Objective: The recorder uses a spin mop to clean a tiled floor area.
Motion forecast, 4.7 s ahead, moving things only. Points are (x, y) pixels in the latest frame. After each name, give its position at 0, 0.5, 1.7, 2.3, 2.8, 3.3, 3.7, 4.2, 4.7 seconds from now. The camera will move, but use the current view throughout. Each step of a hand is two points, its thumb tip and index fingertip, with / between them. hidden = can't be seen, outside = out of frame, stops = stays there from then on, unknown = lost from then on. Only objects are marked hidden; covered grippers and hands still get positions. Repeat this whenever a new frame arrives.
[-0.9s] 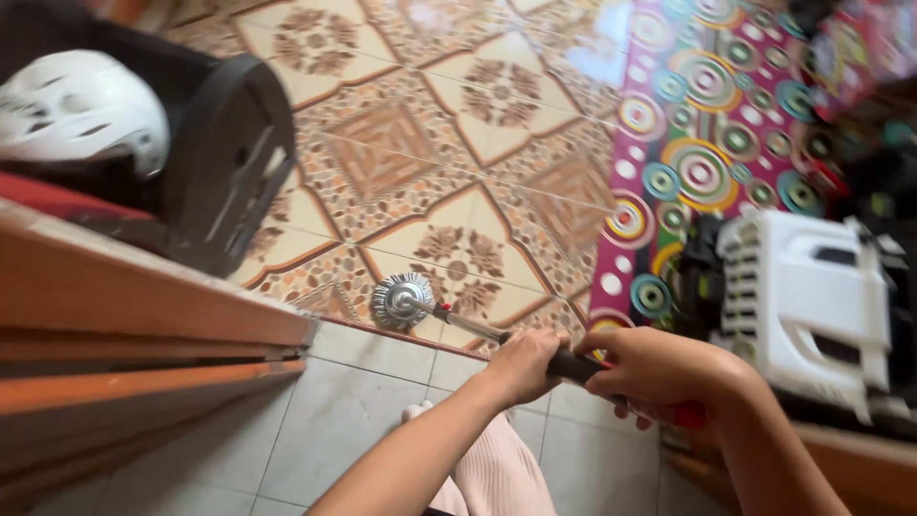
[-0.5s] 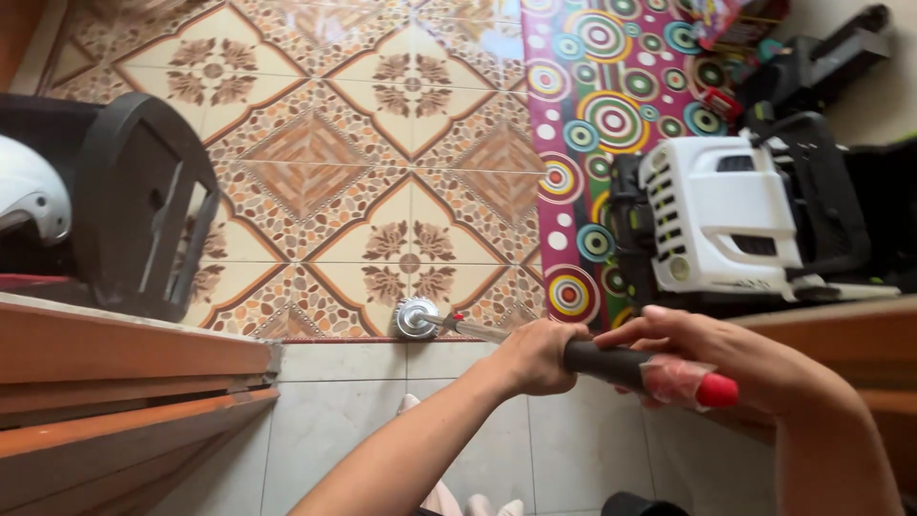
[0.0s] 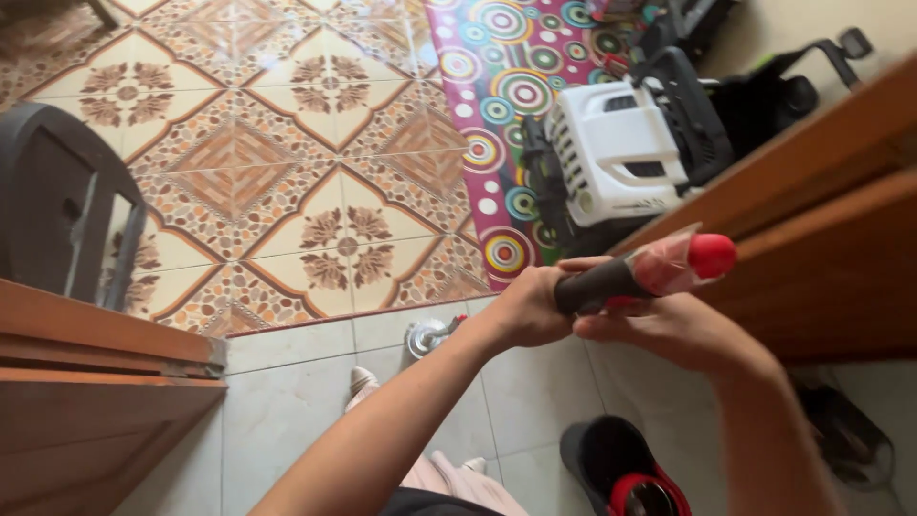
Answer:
spin mop with black and red handle: (523, 307) (594, 476) (681, 494) outside outside outside outside outside outside
left hand: (574, 318)/(585, 304) (643, 492)/(670, 437) (633, 487)/(629, 464) outside/(687, 493) outside/(740, 509) (692, 506)/(681, 488) outside/(672, 511) outside/(701, 493) outside
right hand: (580, 328)/(561, 273) (635, 507)/(631, 473) outside outside unknown

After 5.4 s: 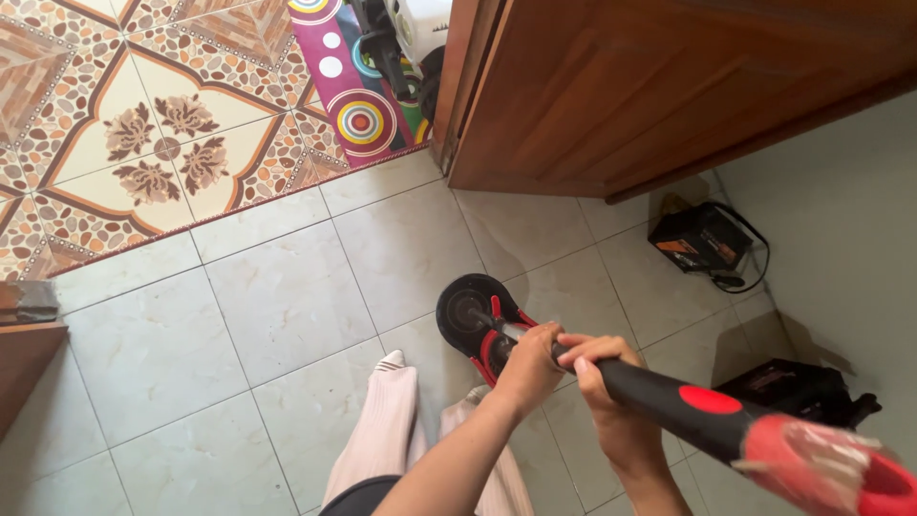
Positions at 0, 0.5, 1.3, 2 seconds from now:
spin mop with black and red handle: (552, 350) (527, 367) (456, 330) (444, 293)
left hand: (571, 356)/(561, 346) (546, 380)/(534, 367) (468, 336)/(466, 318) (483, 305)/(479, 303)
right hand: (582, 363)/(577, 366) (546, 383)/(549, 384) (446, 343)/(447, 325) (538, 405)/(551, 389)

